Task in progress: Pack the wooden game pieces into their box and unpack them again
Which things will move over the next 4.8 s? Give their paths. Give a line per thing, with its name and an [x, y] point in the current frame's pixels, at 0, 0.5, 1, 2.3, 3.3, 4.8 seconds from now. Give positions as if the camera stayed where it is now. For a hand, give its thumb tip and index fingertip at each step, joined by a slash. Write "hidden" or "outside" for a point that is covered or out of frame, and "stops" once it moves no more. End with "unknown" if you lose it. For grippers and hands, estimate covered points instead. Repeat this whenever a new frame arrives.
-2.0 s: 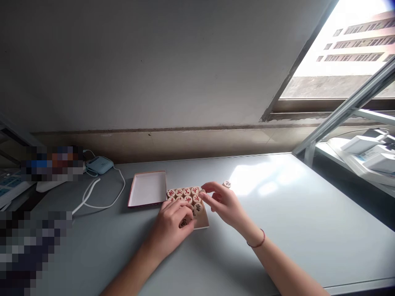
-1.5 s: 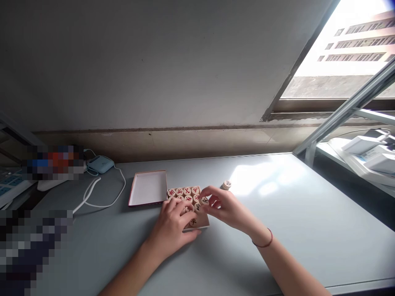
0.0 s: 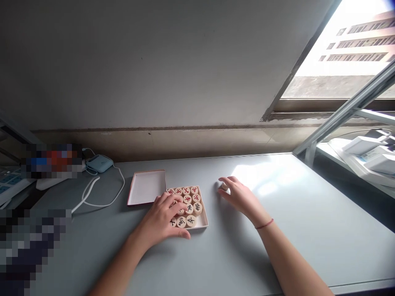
printed cardboard box lid: [147, 188] [147, 188] [147, 188] [147, 188] [148, 186] [184, 182]
game box tray: [186, 209] [186, 209] [186, 209] [186, 208] [185, 195] [184, 202]
round wooden piece, black character: [223, 187] [195, 207] [208, 191] [201, 219] [198, 203] [198, 203]
left hand: [190, 237]/[185, 212] [195, 213]/[196, 197] [202, 221]/[201, 225] [192, 228]/[192, 220] [161, 194]/[161, 195] [174, 194]/[170, 181]
right hand: [223, 188]/[219, 181] [193, 210]/[190, 206] [205, 192]/[204, 191] [207, 226]/[202, 221] [201, 203]/[200, 204] [202, 186]/[198, 179]

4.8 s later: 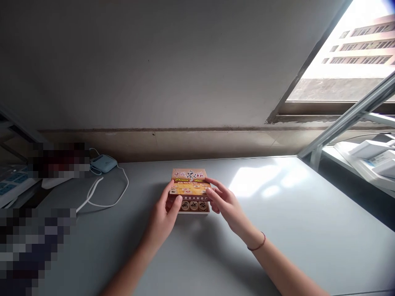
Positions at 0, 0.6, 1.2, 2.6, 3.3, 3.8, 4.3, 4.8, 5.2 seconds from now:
printed cardboard box lid: [189, 183] [189, 195] [188, 191] [188, 191] [188, 191] [189, 191] [189, 186] [166, 178] [150, 195]
game box tray: [190, 202] [190, 202] hidden hidden hidden hidden [192, 198] [189, 192] [189, 193]
left hand: [179, 196]/[174, 182] [174, 202]/[171, 195] [166, 184]/[166, 190] [166, 183]/[166, 187] [169, 182]/[173, 181] [194, 207]/[186, 187] [194, 204]/[188, 180] [166, 187]/[166, 174] [155, 196]/[161, 186]
right hand: [207, 188]/[203, 181] [203, 206]/[201, 194] [208, 182]/[213, 193] [207, 180]/[211, 191] [204, 179]/[208, 190] [204, 178]/[206, 192] [205, 180]/[197, 178] [204, 182]/[199, 181] [205, 183]/[199, 181]

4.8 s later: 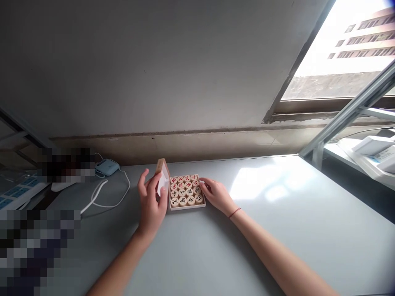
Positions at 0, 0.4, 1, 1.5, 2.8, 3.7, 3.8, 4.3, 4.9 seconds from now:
printed cardboard box lid: [163, 178] [149, 195] [141, 198] stops
left hand: [163, 187]/[162, 174] [154, 196]/[160, 187] [163, 192]/[167, 182] [170, 184]/[167, 185] [166, 186]/[166, 187] [168, 183]/[170, 186] [169, 182]/[171, 184] [170, 183]/[172, 179] [164, 184]/[168, 182]
right hand: [201, 183]/[197, 182] [202, 184]/[197, 182] [198, 189]/[193, 184] [197, 190]/[192, 184] [203, 181]/[201, 180] [198, 185]/[195, 188] [197, 185]/[194, 185] [204, 176]/[204, 173] [210, 178]/[208, 177]

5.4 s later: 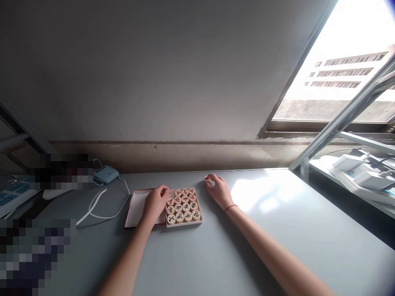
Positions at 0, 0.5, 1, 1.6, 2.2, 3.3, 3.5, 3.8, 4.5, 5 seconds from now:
round wooden piece, red character: hidden hidden hidden hidden [186, 192] [211, 182] [211, 178] stops
round wooden piece, red character: hidden hidden hidden hidden hidden hidden hidden [189, 189] [209, 176] [210, 175]
left hand: [167, 190]/[170, 192] [167, 189]/[168, 188] [167, 191]/[168, 189] [179, 192]/[176, 197] [181, 190]/[179, 193] [177, 192]/[177, 197] [178, 191]/[178, 192] [188, 187]/[187, 188] [172, 190]/[172, 195] [183, 190]/[182, 197]
right hand: [208, 182]/[205, 181] [206, 181]/[204, 178] [206, 179]/[203, 177] [196, 186]/[195, 182] [190, 192]/[187, 186] [208, 185]/[206, 181] [199, 191]/[196, 186] [192, 195]/[190, 188] [210, 179]/[209, 177] [199, 187]/[198, 186]

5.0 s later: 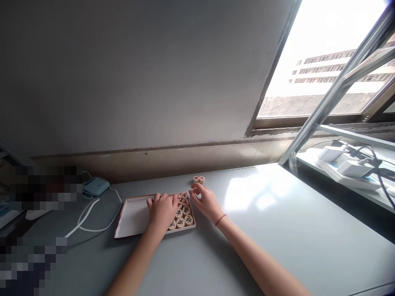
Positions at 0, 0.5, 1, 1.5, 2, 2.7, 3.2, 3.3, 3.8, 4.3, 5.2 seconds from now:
round wooden piece, red character: hidden [182, 193] [211, 179] [208, 181] stops
round wooden piece, red character: hidden hidden [169, 192] [179, 197] [210, 179] [207, 178] stops
round wooden piece, red character: hidden hidden hidden hidden hidden hidden hidden hidden [184, 196] [182, 192] [214, 180]
left hand: [175, 196]/[175, 203] [181, 194]/[180, 194] [173, 193]/[172, 188] [181, 199]/[182, 192] [182, 201]/[185, 192] [175, 197]/[177, 198] [183, 196]/[181, 202] [183, 195]/[182, 201] [182, 197]/[183, 196] [182, 193]/[183, 191] [181, 198]/[181, 193]
right hand: [192, 191]/[190, 190] [186, 199]/[181, 191] [211, 179]/[209, 181] [181, 199]/[180, 196] [212, 181]/[211, 178] [205, 184]/[202, 182] [190, 196]/[188, 199] [190, 195]/[188, 199] [190, 196]/[187, 199] [187, 197]/[183, 191] [189, 192]/[188, 191]

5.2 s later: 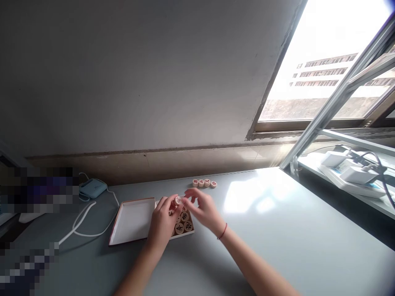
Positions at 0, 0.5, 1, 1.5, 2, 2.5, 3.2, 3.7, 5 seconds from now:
round wooden piece, red character: [177, 200] [214, 181] stops
round wooden piece, red character: hidden hidden hidden [158, 212] [158, 212] [172, 204] [197, 191] stops
left hand: [179, 203]/[179, 197] [182, 207]/[183, 196] [179, 206]/[182, 198] [159, 209]/[161, 216] [162, 211]/[163, 215] [174, 203]/[172, 201] [160, 210]/[163, 211] [160, 212]/[161, 214] [163, 208]/[164, 205]
right hand: [188, 197]/[187, 196] [210, 184]/[210, 182] [214, 186]/[212, 182] [186, 198]/[185, 205] [183, 201]/[187, 213] [176, 212]/[174, 203] [198, 195]/[196, 194] [198, 194]/[194, 190] [200, 194]/[197, 189]

